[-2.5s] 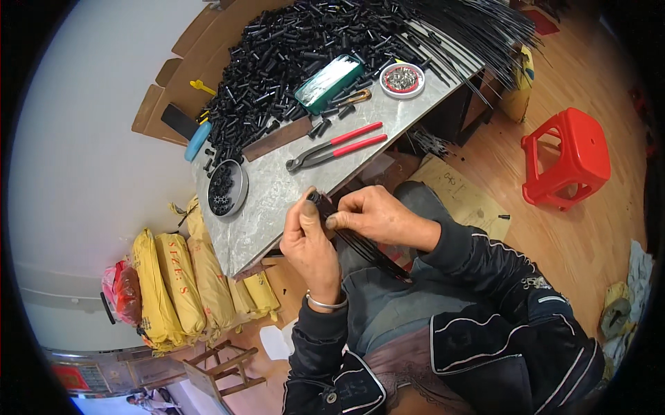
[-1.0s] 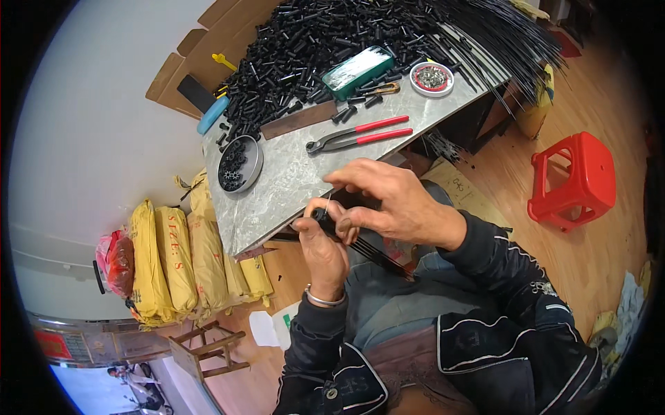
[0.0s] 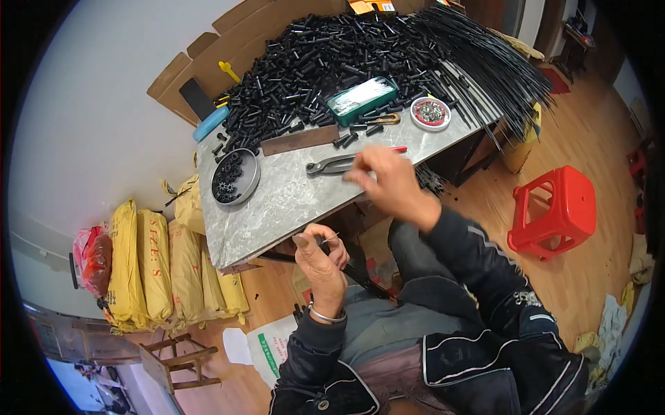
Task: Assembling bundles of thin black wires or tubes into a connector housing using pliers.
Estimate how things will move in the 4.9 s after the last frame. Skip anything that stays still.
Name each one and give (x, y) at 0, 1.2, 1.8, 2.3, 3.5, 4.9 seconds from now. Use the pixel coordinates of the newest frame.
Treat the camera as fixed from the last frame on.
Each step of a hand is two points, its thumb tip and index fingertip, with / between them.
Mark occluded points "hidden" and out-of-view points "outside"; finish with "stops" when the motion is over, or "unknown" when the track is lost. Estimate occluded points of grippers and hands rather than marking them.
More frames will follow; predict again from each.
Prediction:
red-handled pliers: (341, 164) (384, 258) (395, 257) (389, 249) (393, 257) (417, 98)
left hand: (291, 238)/(332, 242) (306, 222)/(340, 225) (310, 230)/(347, 238) (312, 232)/(348, 243) (310, 225)/(353, 241) (310, 219)/(351, 228)
right hand: (346, 183)/(355, 179) (393, 274)/(395, 259) (417, 286)/(407, 269) (409, 272)/(402, 249) (393, 271)/(396, 280) (428, 106)/(432, 103)

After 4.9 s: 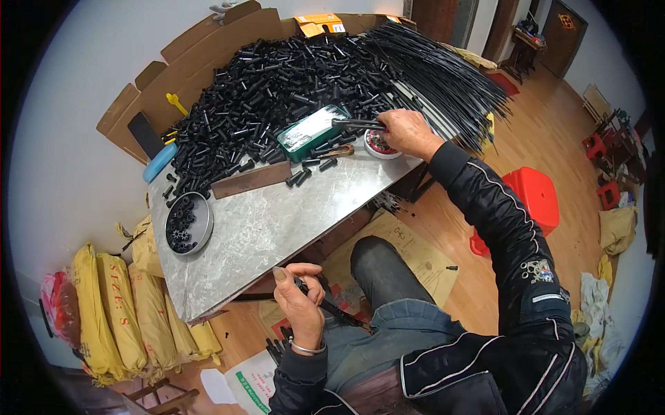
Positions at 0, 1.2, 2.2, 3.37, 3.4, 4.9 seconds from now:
red-handled pliers: (370, 124) (294, 263) (305, 268) (351, 308) (349, 304) (304, 201)
black rib bundle with hub: (332, 308) (324, 331) (317, 325) (323, 329) (324, 331) (173, 345)
left hand: (272, 269)/(315, 272) (286, 310)/(293, 277) (276, 300)/(293, 272) (265, 286)/(313, 291) (265, 286)/(312, 292) (80, 353)/(81, 318)
right hand: (382, 132)/(387, 128) (293, 277)/(295, 275) (293, 289)/(300, 295) (360, 326)/(364, 318) (364, 316)/(365, 303) (305, 217)/(317, 194)

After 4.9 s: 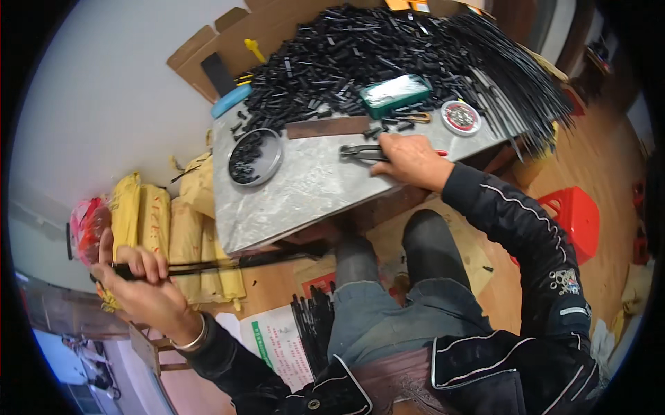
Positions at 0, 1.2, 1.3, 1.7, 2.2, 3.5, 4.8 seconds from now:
red-handled pliers: (378, 154) (392, 137) stops
bundle of thin black ribs: hidden (479, 85) (482, 80) (503, 48) (499, 1) (284, 69) (292, 120)
left hand: (103, 258)/(117, 223) (311, 285)/(290, 287) (312, 279)/(294, 281) (308, 274)/(293, 271) (345, 247)/(348, 240) (236, 23)/(275, 28) (303, 130)/(320, 122)
right hand: (375, 170)/(390, 151) (473, 81)/(477, 80) (474, 79)/(479, 78) (492, 40)/(493, 41) outside (319, 144)/(329, 158) (370, 148)/(364, 109)

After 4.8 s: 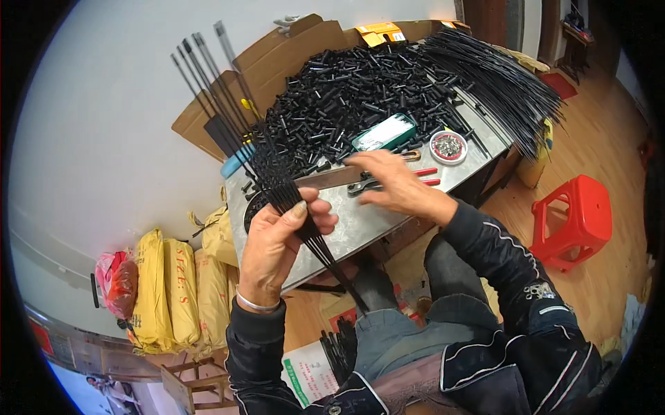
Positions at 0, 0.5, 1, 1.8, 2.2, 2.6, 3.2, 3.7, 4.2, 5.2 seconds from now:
bundle of thin black ribs: (286, 197) (318, 203) (324, 195) (321, 212) (325, 208) (328, 211) (334, 217) (335, 218) stops
thin silver wire: hidden hidden hidden hidden hidden (339, 152) (326, 185) stops
left hand: (296, 204)/(310, 192) (332, 232)/(340, 225) (356, 230)/(332, 212) (318, 203)/(321, 194) (324, 204)/(328, 193) (323, 203)/(328, 192) (326, 201)/(331, 189) (329, 201)/(335, 189) (329, 202)/(336, 189) (332, 206)/(337, 193)
right hand: (363, 198)/(351, 164) (330, 160)/(306, 145) (299, 186)/(291, 194) (343, 203)/(336, 199) (382, 134)/(384, 132) (344, 148)/(340, 143) (339, 187)/(335, 177) (339, 187)/(337, 175) (336, 183)/(334, 174) (335, 186)/(336, 179)

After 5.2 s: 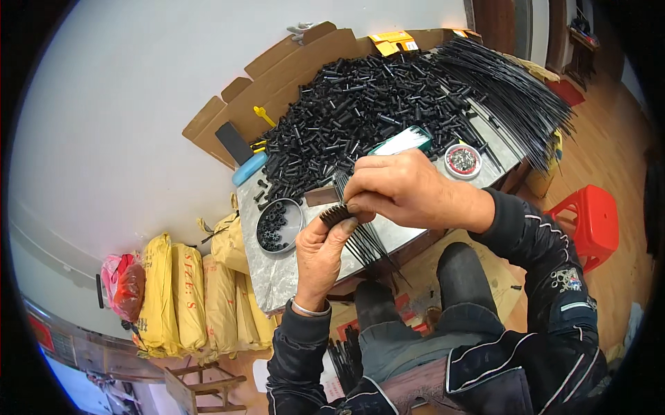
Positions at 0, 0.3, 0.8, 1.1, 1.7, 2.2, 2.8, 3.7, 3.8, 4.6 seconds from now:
thin silver wire: (347, 202) (349, 204) hidden hidden hidden hidden hidden (334, 217) (329, 212) (359, 196)
left hand: (354, 222)/(359, 208) (354, 221)/(360, 208) (356, 220)/(362, 205) (356, 224)/(362, 208) (358, 228)/(361, 207) (356, 227)/(362, 211) (351, 231)/(356, 213) (366, 233)/(364, 220) (380, 252)/(373, 223) (381, 267)/(359, 220)
right hand: (360, 203)/(361, 196) (362, 210)/(360, 195) (358, 209)/(362, 191) (356, 211)/(359, 194) (348, 219)/(355, 198) (340, 218)/(350, 196) (334, 217)/(348, 198) (314, 226)/(319, 206) (308, 223)/(318, 205) (342, 190)/(344, 185)

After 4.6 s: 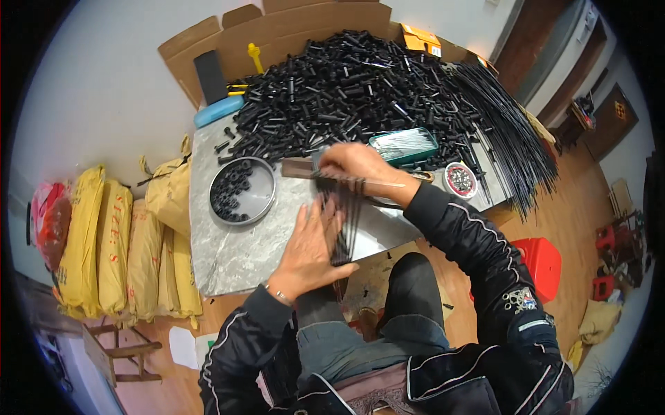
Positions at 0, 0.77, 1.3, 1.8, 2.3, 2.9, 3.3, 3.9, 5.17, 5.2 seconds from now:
thin silver wire: (348, 179) (373, 241) (368, 285) (360, 298) (374, 286) (386, 272) (388, 267) hidden (344, 280) (343, 283)
thin silver wire: hidden hidden (326, 153) (326, 152) (329, 152) (327, 150) (326, 150) (328, 148) (392, 140) (398, 141)
left hand: (355, 266)/(346, 207) (355, 275)/(345, 213) (355, 273)/(344, 219) (336, 254)/(345, 218) (351, 272)/(347, 217) stops
right hand: (333, 166)/(334, 162) (366, 131)/(367, 128) (338, 154)/(337, 152) (339, 153)/(335, 152) (340, 151)/(339, 147) (337, 150)/(334, 147) (335, 149)/(332, 147) (340, 146)/(331, 138) (384, 137)/(385, 135) (395, 137)/(395, 135)

